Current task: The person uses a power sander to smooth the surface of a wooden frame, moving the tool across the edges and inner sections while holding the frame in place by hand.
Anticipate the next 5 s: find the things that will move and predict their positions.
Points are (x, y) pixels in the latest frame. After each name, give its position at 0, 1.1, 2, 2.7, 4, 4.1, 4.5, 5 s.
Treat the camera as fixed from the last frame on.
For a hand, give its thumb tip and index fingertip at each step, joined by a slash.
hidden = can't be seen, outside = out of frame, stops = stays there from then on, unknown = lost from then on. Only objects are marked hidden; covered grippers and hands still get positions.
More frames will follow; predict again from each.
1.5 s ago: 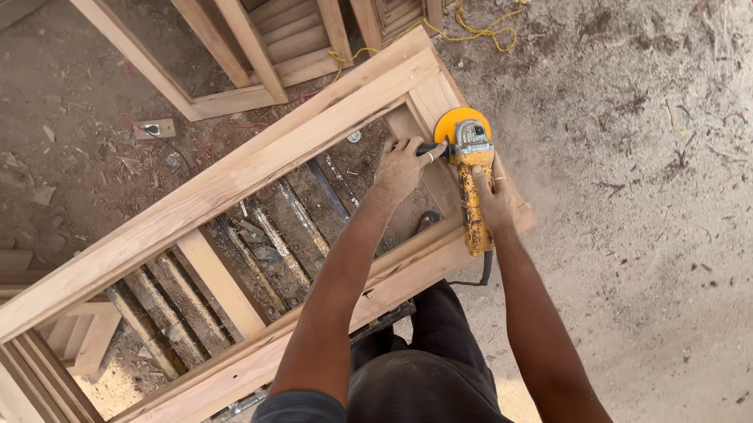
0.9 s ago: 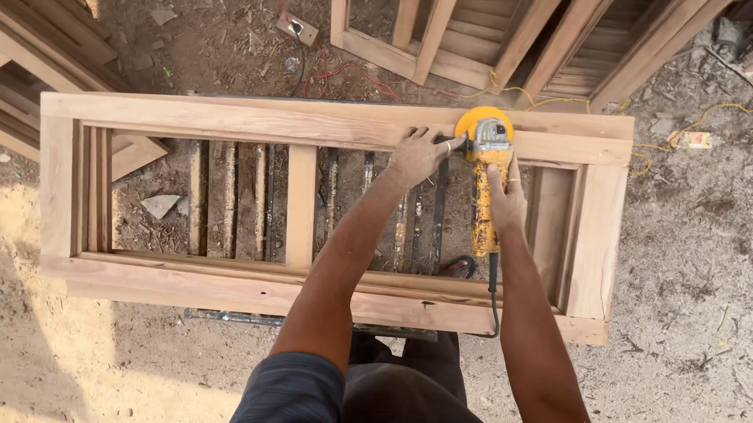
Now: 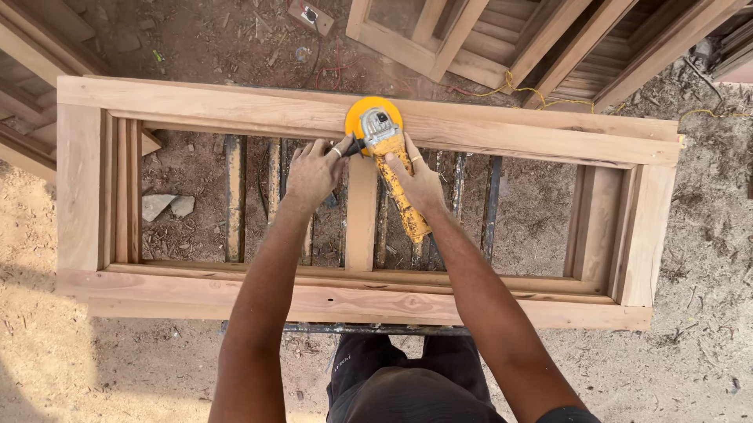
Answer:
yellow angle-grinder sander: (388, 159) (549, 378) (328, 355) (545, 371) (401, 382) (430, 375) (613, 381) (697, 384)
left hand: (346, 161)/(347, 137) (509, 372)/(509, 347) (295, 346)/(286, 335) (510, 351)/(502, 333) (356, 380)/(362, 368) (385, 377)/(393, 366) (566, 357)/(590, 346) (661, 348)/(685, 339)
right hand: (388, 157)/(410, 133) (554, 393)/(571, 362) (327, 381)/(344, 340) (555, 391)/(569, 363) (402, 405)/(422, 364) (433, 399)/(453, 359) (627, 399)/(642, 373) (720, 396)/(721, 377)

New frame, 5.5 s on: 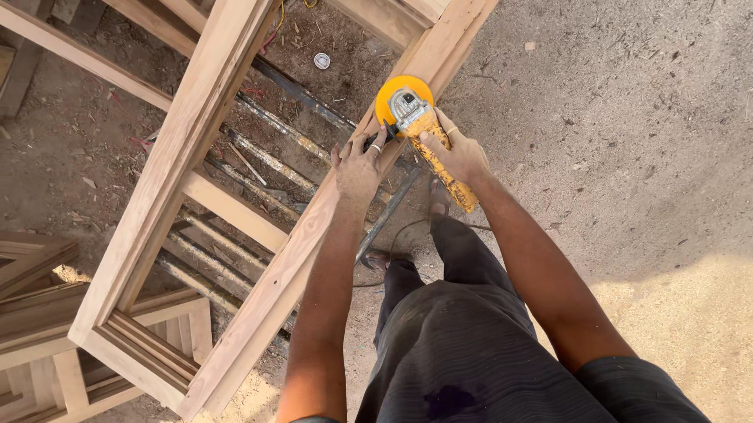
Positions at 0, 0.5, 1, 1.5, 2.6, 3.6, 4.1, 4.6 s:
yellow angle-grinder sander: (424, 134) (381, 191) (326, 271) (266, 348) (342, 242) (144, 389) (75, 338) (89, 275)
left hand: (375, 157)/(382, 127) (344, 212)/(346, 186) (297, 297)/(293, 272) (259, 368)/(246, 360) (322, 254)/(313, 244) (154, 408)/(143, 406) (79, 355)/(68, 351) (83, 291)/(75, 281)
right hand: (424, 136)/(441, 105) (382, 200)/(398, 165) (323, 284)/(332, 246) (257, 369)/(258, 330) (338, 250)/(339, 214) (130, 403)/(129, 372) (51, 353)/(64, 319) (62, 284)/(77, 252)

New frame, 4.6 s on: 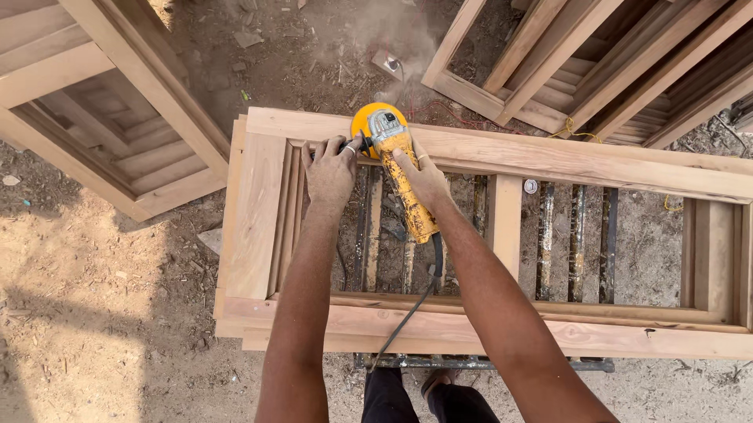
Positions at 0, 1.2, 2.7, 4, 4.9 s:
yellow angle-grinder sander: (397, 162) (611, 196) (703, 222) (472, 149) (430, 143)
left hand: (355, 156)/(358, 139) (575, 188)/(579, 171) (675, 200)/(693, 190) (434, 147)/(438, 128) (390, 145)/(388, 130)
right hand: (395, 152)/(414, 135) (626, 194)/(627, 178) (721, 219)/(708, 212) (479, 144)/(487, 131) (439, 140)/(449, 124)

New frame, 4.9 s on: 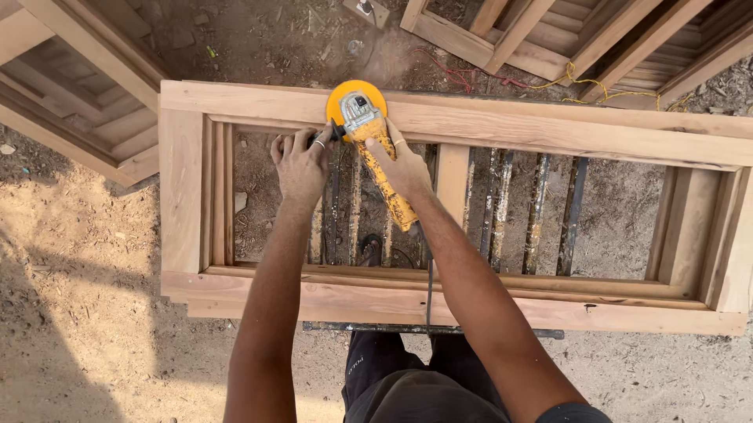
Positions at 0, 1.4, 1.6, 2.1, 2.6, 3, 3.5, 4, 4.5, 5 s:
yellow angle-grinder sander: (372, 143) outside (731, 301) (658, 385) (511, 361) (348, 384) outside outside outside outside
rectangular wooden frame: (456, 211) (456, 211) (456, 211) (456, 211) (456, 211) (456, 211) (456, 211) (456, 211) (512, 187) (639, 259)
left hand: (331, 147)/(328, 129) (729, 230)/(751, 217) (703, 266)/(725, 256) (634, 350)/(661, 347) (476, 343)/(484, 325) (316, 395)/(303, 384) outside outside (506, 301)/(517, 255) (656, 404)/(624, 316)
right hand: (371, 145)/(393, 120) outside outside/(751, 297) (670, 398)/(672, 388) (517, 374)/(535, 349) outside/(368, 372) outside/(550, 405) outside outside outside

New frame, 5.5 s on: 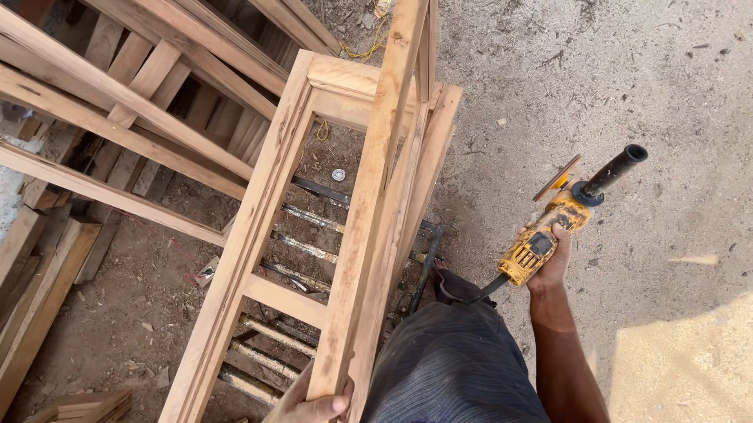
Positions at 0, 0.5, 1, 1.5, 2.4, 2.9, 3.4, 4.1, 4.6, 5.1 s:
yellow angle-grinder sander: (553, 226) (549, 235) (566, 253) (509, 222) (432, 203) (326, 256) (283, 368) outside outside outside
rectangular wooden frame: (371, 223) (311, 245) (303, 287) (295, 285) (262, 260) stops
left hand: (346, 397)/(345, 354) (244, 287)/(207, 281) (239, 248)/(221, 248) (361, 324)/(321, 304) (400, 301)/(381, 267) (374, 322)/(351, 290) outside/(321, 412) outside outside outside
right hand: (559, 227)/(536, 224) (554, 234)/(530, 229) (570, 255)/(552, 247) (513, 225)/(498, 215) (439, 203)/(421, 203) (337, 256)/(324, 261) (280, 381)/(281, 359) outside outside outside

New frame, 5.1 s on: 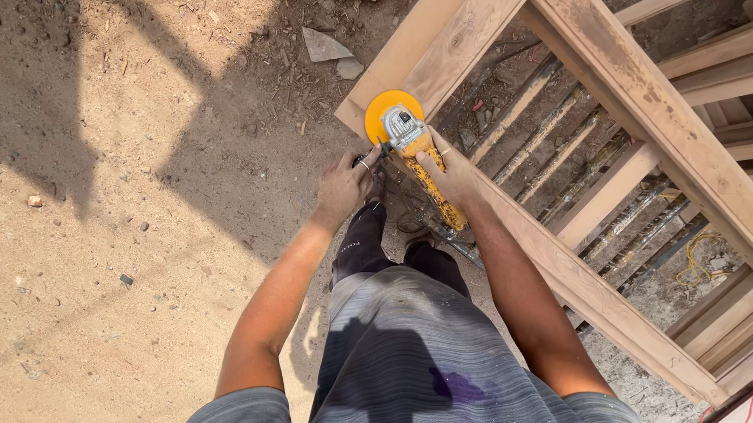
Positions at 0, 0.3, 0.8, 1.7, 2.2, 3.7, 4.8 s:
yellow angle-grinder sander: (414, 149) (436, 198) (431, 163) (452, 197) (471, 211) (564, 11) (527, 48)
left hand: (371, 174)/(379, 147) (383, 215)/(402, 189) (379, 181)/(399, 152) (403, 206)/(420, 181) (422, 209)/(444, 190) outside (470, 51)/(495, 30)
right hand: (418, 154)/(432, 124) (441, 204)/(457, 178) (435, 174)/(454, 146) (455, 203)/(474, 181) (473, 222)/(492, 202) (575, 3)/(590, 6) (536, 46)/(550, 36)

